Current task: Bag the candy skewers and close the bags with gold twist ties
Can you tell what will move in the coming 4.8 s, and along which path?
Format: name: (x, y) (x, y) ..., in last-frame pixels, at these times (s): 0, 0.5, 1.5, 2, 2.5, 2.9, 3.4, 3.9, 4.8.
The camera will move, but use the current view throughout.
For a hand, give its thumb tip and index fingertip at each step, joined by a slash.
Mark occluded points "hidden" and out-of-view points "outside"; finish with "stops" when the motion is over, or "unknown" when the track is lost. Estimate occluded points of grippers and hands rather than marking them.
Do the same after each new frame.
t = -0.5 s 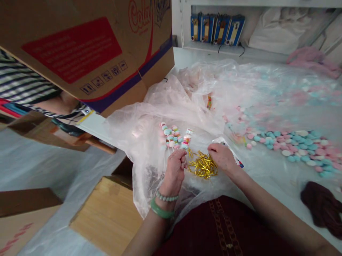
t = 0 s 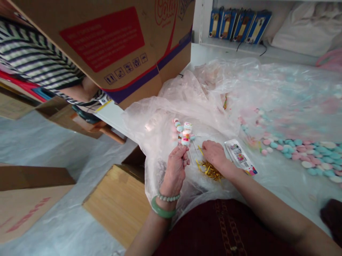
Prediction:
candy skewer in printed clear bag: (186, 134) (204, 142) (217, 149) (213, 157) (208, 167) (196, 175) hidden hidden hidden
gold twist tie: hidden (204, 156) (207, 157) (216, 163) (216, 163) (201, 175) hidden hidden hidden
printed clear candy bag: hidden hidden hidden hidden hidden hidden (235, 152) (239, 156) (178, 161)
left hand: (187, 147)/(187, 151) (203, 154)/(200, 159) (212, 157)/(207, 164) (213, 171)/(212, 175) (204, 150)/(216, 162) (197, 182)/(202, 173) unknown
right hand: (206, 148)/(203, 149) (209, 154)/(207, 157) (209, 162)/(206, 155) (219, 174)/(216, 177) (211, 157)/(213, 160) (197, 172)/(202, 178) (240, 154)/(240, 152) (252, 155)/(248, 154) (182, 137)/(181, 138)

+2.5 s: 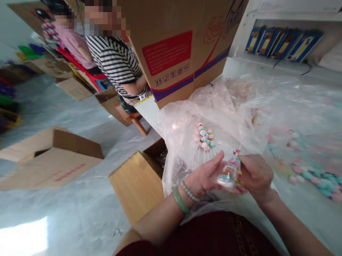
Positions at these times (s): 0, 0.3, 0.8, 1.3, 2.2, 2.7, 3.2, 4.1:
candy skewer in printed clear bag: (230, 173) (216, 176) hidden hidden hidden hidden hidden hidden
gold twist tie: (239, 171) (221, 178) hidden hidden hidden hidden hidden hidden
printed clear candy bag: hidden hidden (258, 168) (261, 174) (200, 160) (197, 154) (198, 122) (210, 146)
pastel marshmallow candy skewer: hidden hidden hidden hidden (202, 132) (220, 138) (226, 145) (223, 147)
left hand: (230, 155)/(239, 170) (217, 183)/(222, 177) unknown
right hand: (234, 165)/(235, 168) (217, 174)/(221, 182) (263, 171)/(263, 170) (279, 177)/(273, 174) (205, 140)/(204, 140) (231, 148)/(232, 153) (237, 153)/(234, 157) (233, 159)/(232, 165)

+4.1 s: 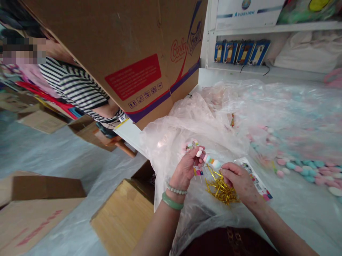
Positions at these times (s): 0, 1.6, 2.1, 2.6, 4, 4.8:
printed clear candy bag: (196, 161) (205, 160) hidden hidden (210, 165) (210, 159)
pastel marshmallow candy skewer: (209, 159) (211, 163) (208, 167) (203, 171) (219, 156) (223, 149)
left hand: (202, 147)/(203, 151) (204, 154)/(207, 154) (188, 146)/(194, 144) unknown

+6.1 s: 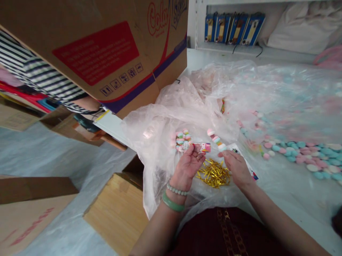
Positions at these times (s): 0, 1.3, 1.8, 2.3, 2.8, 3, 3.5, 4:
printed clear candy bag: (200, 148) (188, 145) (186, 145) (189, 146) stops
pastel marshmallow candy skewer: (216, 140) (213, 154) (213, 156) (216, 156) (216, 159) (218, 159) (219, 159) (219, 156)
left hand: (193, 145)/(196, 147) (185, 143)/(190, 141) (186, 142)/(188, 140) (186, 144)/(191, 144) (186, 143)/(192, 141) (186, 143)/(193, 143) stops
right hand: (223, 152)/(219, 158) (227, 168)/(223, 162) (229, 170)/(225, 164) (225, 170)/(222, 173) (225, 174)/(229, 183) (227, 174)/(230, 184) (230, 175)/(227, 180) (234, 172)/(230, 166)

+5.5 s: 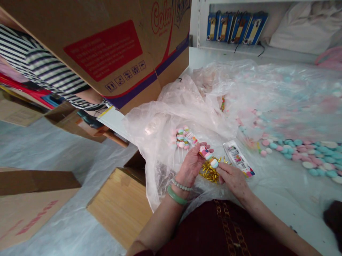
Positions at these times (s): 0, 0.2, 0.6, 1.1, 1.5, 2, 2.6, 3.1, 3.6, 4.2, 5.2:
printed clear candy bag: (197, 145) (197, 144) (198, 145) (193, 144) (196, 141) (190, 143) (191, 142) (194, 144) (191, 142) (189, 142) (187, 137)
pastel marshmallow candy skewer: (208, 156) (209, 156) (206, 153) (203, 154) (205, 152) (201, 152) (202, 153) (202, 151) (205, 150) (201, 152) (198, 148)
left hand: (200, 142)/(205, 145) (201, 142)/(205, 144) (198, 143)/(205, 147) (197, 140)/(197, 141) (202, 141)/(203, 143) (194, 138)/(195, 134) (197, 137)/(198, 142) (199, 138)/(200, 144) (198, 138)/(198, 143) (195, 137)/(199, 143) (189, 133)/(196, 137)
right hand: (216, 168)/(218, 177) (215, 168)/(213, 173) (212, 164)/(211, 169) (210, 166)/(211, 173) (216, 164)/(214, 168) (208, 165)/(209, 172) (211, 167)/(208, 170) (208, 164)/(210, 172) (214, 159)/(217, 165) (208, 163)/(212, 168) (209, 159)/(207, 164)

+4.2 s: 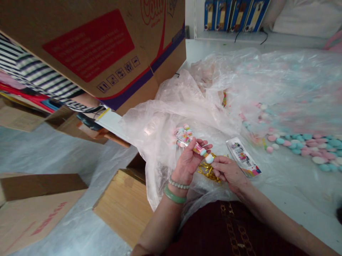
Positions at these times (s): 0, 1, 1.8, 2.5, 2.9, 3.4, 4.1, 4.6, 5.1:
printed clear candy bag: (190, 142) (188, 137) (196, 136) (187, 137) (189, 139) (193, 139) (192, 142) (198, 141) (193, 140)
pastel marshmallow candy skewer: (203, 151) (200, 148) (205, 147) (199, 147) (201, 147) (199, 145) (200, 146) (203, 145) (199, 146)
left hand: (196, 137)/(200, 143) (190, 133)/(197, 136) (199, 134)/(206, 140) (192, 132)/(194, 135) (194, 134)/(196, 138) (199, 135)/(203, 141) (197, 136)/(203, 141) (201, 136)/(205, 140) (195, 135)/(196, 136)
right hand: (211, 163)/(215, 169) (212, 159)/(210, 164) (210, 158)/(212, 162) (210, 160)/(213, 160) (210, 159)/(214, 160) (206, 157)/(208, 159) (210, 155)/(214, 158) (209, 154)/(211, 159) (206, 154)/(211, 161)

